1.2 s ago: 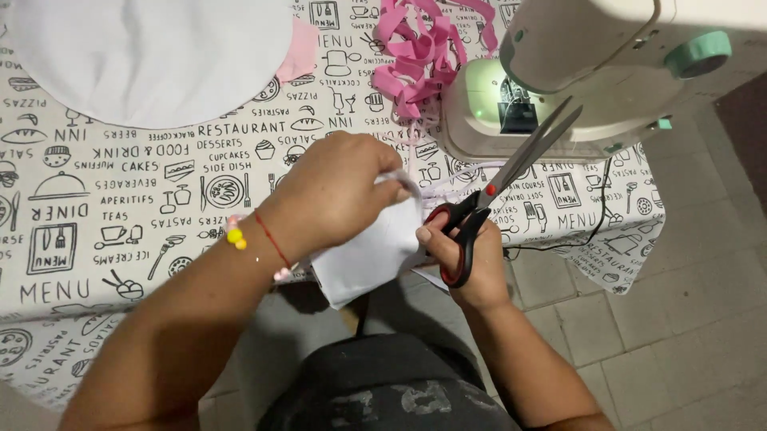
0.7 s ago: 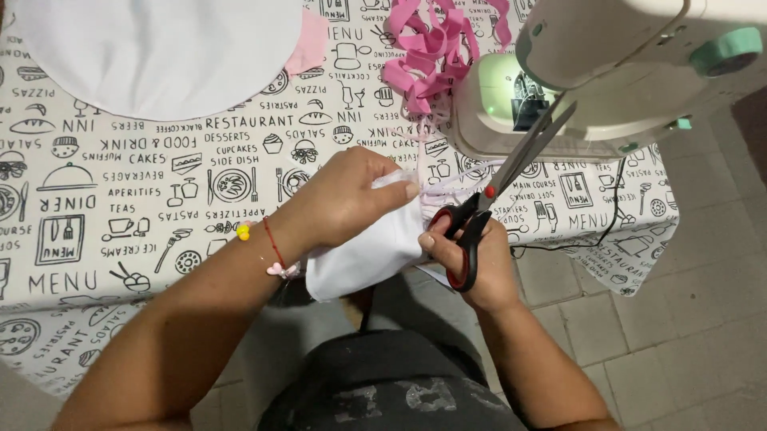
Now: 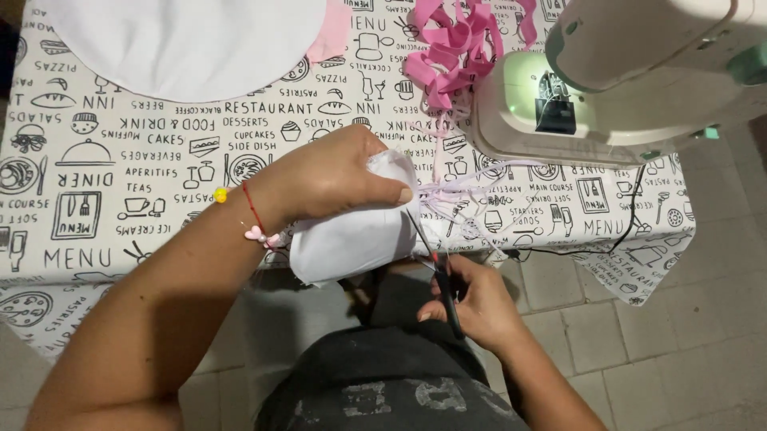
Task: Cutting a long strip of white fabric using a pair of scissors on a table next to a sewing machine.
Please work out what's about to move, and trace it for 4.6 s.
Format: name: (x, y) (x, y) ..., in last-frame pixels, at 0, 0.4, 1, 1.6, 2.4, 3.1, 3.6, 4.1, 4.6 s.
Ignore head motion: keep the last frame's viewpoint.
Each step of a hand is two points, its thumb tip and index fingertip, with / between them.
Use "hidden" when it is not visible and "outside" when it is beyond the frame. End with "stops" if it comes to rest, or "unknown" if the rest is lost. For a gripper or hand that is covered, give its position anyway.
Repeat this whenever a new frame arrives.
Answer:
black and red scissors: (436, 266) (432, 262) (431, 265) (433, 262) (433, 259) (437, 252) (433, 249) (435, 244) (436, 243)
small white fabric piece: (357, 232) (355, 230) (350, 236) (354, 239) (355, 240) (365, 248) (373, 245) (382, 247) (385, 245)
left hand: (397, 196)/(381, 206) (396, 188)/(400, 197) (391, 188)/(400, 195) (399, 202)/(410, 207) (401, 196)/(411, 204) (399, 201)/(369, 224) (398, 184)/(372, 212) (396, 187)/(383, 220) (400, 187)/(381, 224)
right hand: (414, 315)/(439, 289) (408, 306)/(434, 282) (404, 312)/(432, 288) (406, 307)/(434, 287) (408, 303)/(438, 289) (407, 299)/(437, 276) (407, 292)/(434, 281) (403, 293)/(433, 270) (406, 289)/(437, 277)

